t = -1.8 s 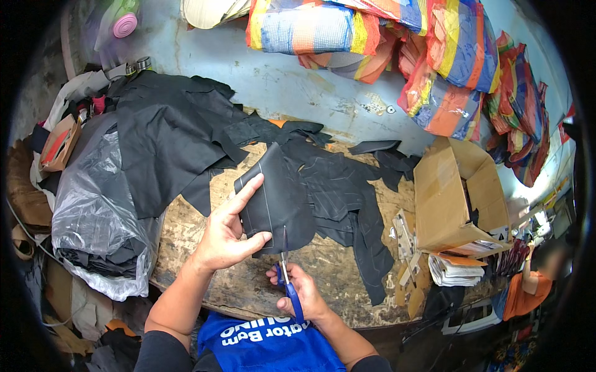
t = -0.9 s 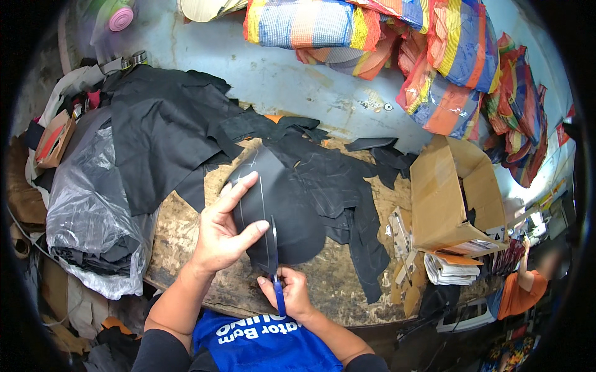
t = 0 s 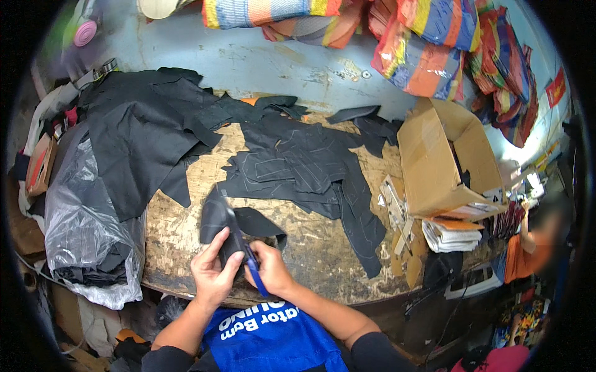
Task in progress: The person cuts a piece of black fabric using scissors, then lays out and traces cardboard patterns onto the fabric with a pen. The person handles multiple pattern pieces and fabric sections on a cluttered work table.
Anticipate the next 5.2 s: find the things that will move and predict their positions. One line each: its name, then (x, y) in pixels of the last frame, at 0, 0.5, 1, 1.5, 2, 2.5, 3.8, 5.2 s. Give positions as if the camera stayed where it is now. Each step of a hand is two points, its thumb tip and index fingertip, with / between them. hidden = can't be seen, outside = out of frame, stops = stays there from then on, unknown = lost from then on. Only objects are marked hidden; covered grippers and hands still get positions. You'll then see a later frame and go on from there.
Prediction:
blue-handled scissors: (248, 256) (233, 260) (238, 264) (226, 272) stops
small traced black fabric piece: (222, 228) (171, 227) (312, 158) (312, 158) (312, 158) (308, 161) hidden hidden
black fabric offcut: (261, 224) (231, 231) (250, 232) hidden hidden hidden hidden hidden
stack of traced black fabric pieces: (300, 169) (300, 169) (300, 169) (300, 169) (298, 172) (296, 180) (286, 191) (263, 192)
left hand: (239, 254)/(225, 228) (188, 235)/(158, 205) (279, 250)/(274, 212) (145, 170)/(142, 160) (228, 200)/(218, 173) (254, 182)/(238, 172) (224, 210)/(213, 194) (212, 198)/(209, 189)
right hand: (243, 265)/(250, 258) (241, 270)/(252, 263) (252, 281)/(258, 270) (326, 198)/(335, 192) (357, 188)/(352, 182) (315, 172)/(332, 169) (348, 242)/(356, 244) (291, 193)/(303, 187)

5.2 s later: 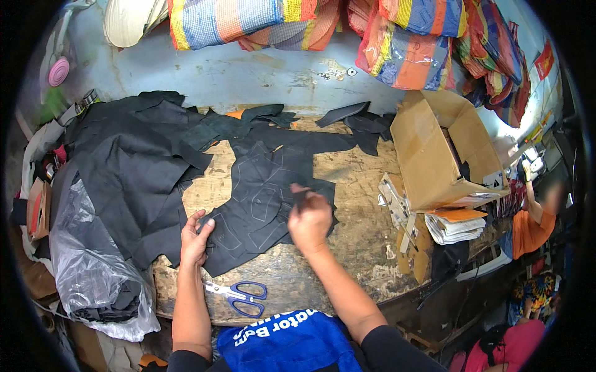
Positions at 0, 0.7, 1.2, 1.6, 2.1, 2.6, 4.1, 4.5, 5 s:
blue-handled scissors: (235, 295) (235, 295) (235, 295) (235, 295) (215, 281) (229, 265) (224, 268) (247, 207) (261, 200)
stack of traced black fabric pieces: (261, 209) (253, 213) (236, 212) (249, 209) (329, 171) (496, 112) hidden hidden hidden
left hand: (211, 221)/(207, 211) (227, 242)/(204, 206) (208, 224)/(210, 209) (236, 209)/(207, 205) (267, 282)/(237, 233) (270, 288)/(249, 255) (113, 292)/(98, 295) (97, 253)/(86, 252) (78, 255)/(74, 263)
right hand: (289, 207)/(301, 199) (293, 207)/(304, 199) (235, 248)/(242, 237) (240, 274)/(242, 219) (336, 190)/(351, 175) (496, 129)/(508, 131) (235, 293)/(247, 246) (252, 230)/(264, 199) (270, 221)/(276, 199)

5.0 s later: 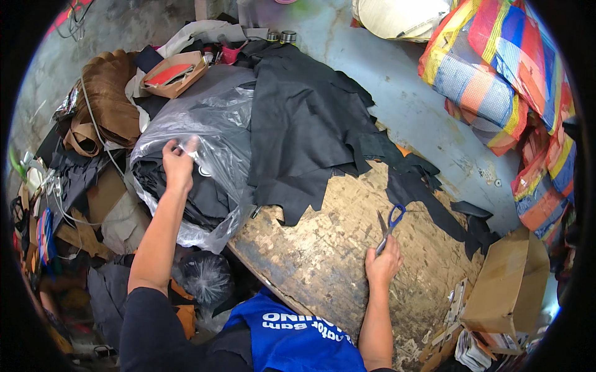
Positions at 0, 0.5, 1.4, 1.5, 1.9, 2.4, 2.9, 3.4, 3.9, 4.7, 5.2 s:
blue-handled scissors: (388, 231) (386, 230) (385, 230) (386, 229) (384, 230) (385, 230) (384, 244) stops
long L-shaped black fabric piece: hidden hidden hidden hidden hidden hidden hidden hidden hidden (368, 230) (375, 220)
black fabric piece with round white sticker: (200, 181) (200, 181) (196, 182) (197, 183) (196, 187) (179, 207) (187, 231) (228, 231) (441, 180) (344, 179) (370, 133)
left hand: (194, 138)/(178, 139) (193, 138)/(196, 109) (214, 120)/(209, 112) (210, 115)/(196, 119) (195, 129)/(194, 123) (151, 204)/(140, 193) (162, 250)/(155, 220) (223, 234)/(237, 194) (441, 189)/(465, 149) (295, 162)/(305, 144) (339, 79)/(344, 70)
right hand: (374, 250)/(391, 237) (374, 251)/(389, 237) (377, 251)/(390, 239) (377, 251)/(389, 239) (377, 251)/(390, 238) (377, 251)/(390, 239) (221, 262)/(216, 224) (235, 221)/(242, 197) (438, 175)/(459, 158) (404, 231)/(420, 224) (380, 230)/(414, 222)

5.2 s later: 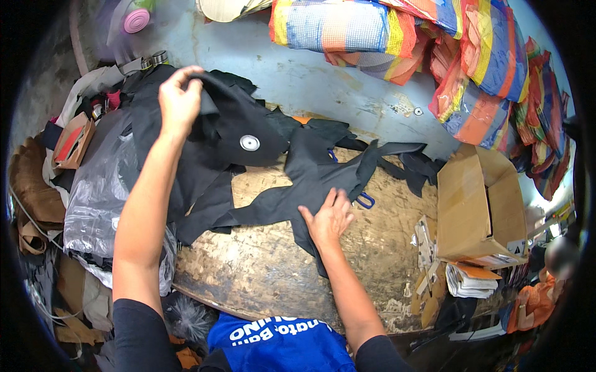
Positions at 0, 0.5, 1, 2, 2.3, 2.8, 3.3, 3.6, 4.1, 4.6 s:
long L-shaped black fabric piece: (298, 200) (314, 215) (302, 206) (251, 268) (251, 268) (251, 268) (251, 268) (210, 278) (231, 193) hidden
wide jagged black fabric piece: (345, 169) (345, 169) (345, 169) (320, 201) (306, 184) (321, 174) (297, 242) (297, 237) (318, 222) (326, 196)
black fabric piece with round white sticker: (228, 126) (224, 141) stops
left hand: (196, 83)/(199, 72) (271, 189)/(296, 214) (218, 186)/(231, 167) (263, 302)/(272, 302) (315, 238)/(332, 244) (218, 191)/(279, 153) (235, 243)/(229, 220) (245, 234)/(243, 225) (258, 213)/(232, 194) (248, 192)/(257, 187)
right hand: (304, 208)/(336, 187) (321, 230)/(331, 227) (412, 270)/(406, 265) (325, 185)/(330, 185) (356, 165)/(347, 147) (373, 242)/(361, 204) (366, 279)/(367, 255) (352, 255)/(361, 243) (364, 239)/(379, 234) (402, 217)/(399, 208)

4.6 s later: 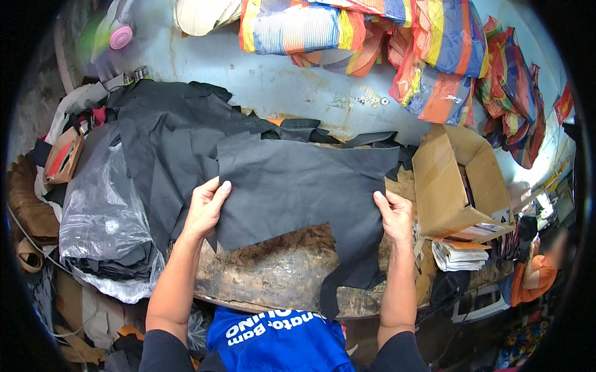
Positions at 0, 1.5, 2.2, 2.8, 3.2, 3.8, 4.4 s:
blue-handled scissors: (322, 173) (322, 173) (322, 173) (321, 174) (377, 212) (371, 200) (380, 185)
wide jagged black fabric piece: (303, 186) (268, 187) (262, 171) (272, 177) (300, 167) (312, 146) (312, 146)
left hand: (229, 184)/(237, 180) (189, 194)/(191, 187) (141, 219)/(138, 206) (189, 205)/(189, 192) (252, 177)/(268, 156) (297, 239)/(300, 221) (189, 176)/(162, 155)
right hand: (375, 195)/(371, 187) (317, 224)/(326, 219) (328, 214)/(328, 201) (323, 192)/(328, 191) (367, 224)/(377, 222) (363, 201)/(384, 186) (363, 195)/(378, 188)

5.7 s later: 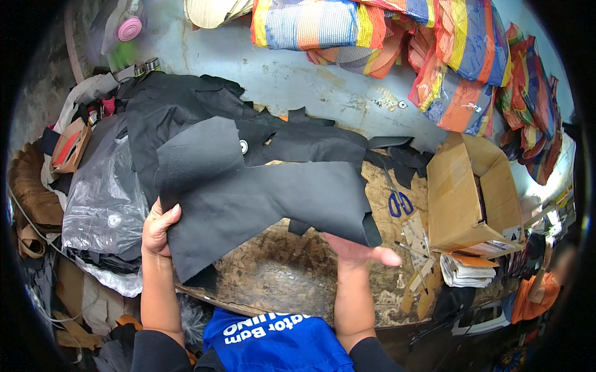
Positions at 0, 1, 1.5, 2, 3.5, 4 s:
long L-shaped black fabric piece: (261, 195) (284, 150) stops
black fabric piece with round white sticker: (228, 139) (218, 147) (207, 135) (259, 220) (268, 245) (343, 171)
left hand: (179, 210)/(182, 185) (193, 150)/(184, 162) (179, 87)/(189, 80) (184, 141)/(199, 129) (205, 222)/(213, 212) (162, 147)/(130, 137)
right hand: (394, 250)/(347, 189) (339, 204)/(338, 204) (293, 224)/(285, 224) (351, 235)/(311, 215) (327, 245)/(323, 234) (362, 193)/(378, 185)

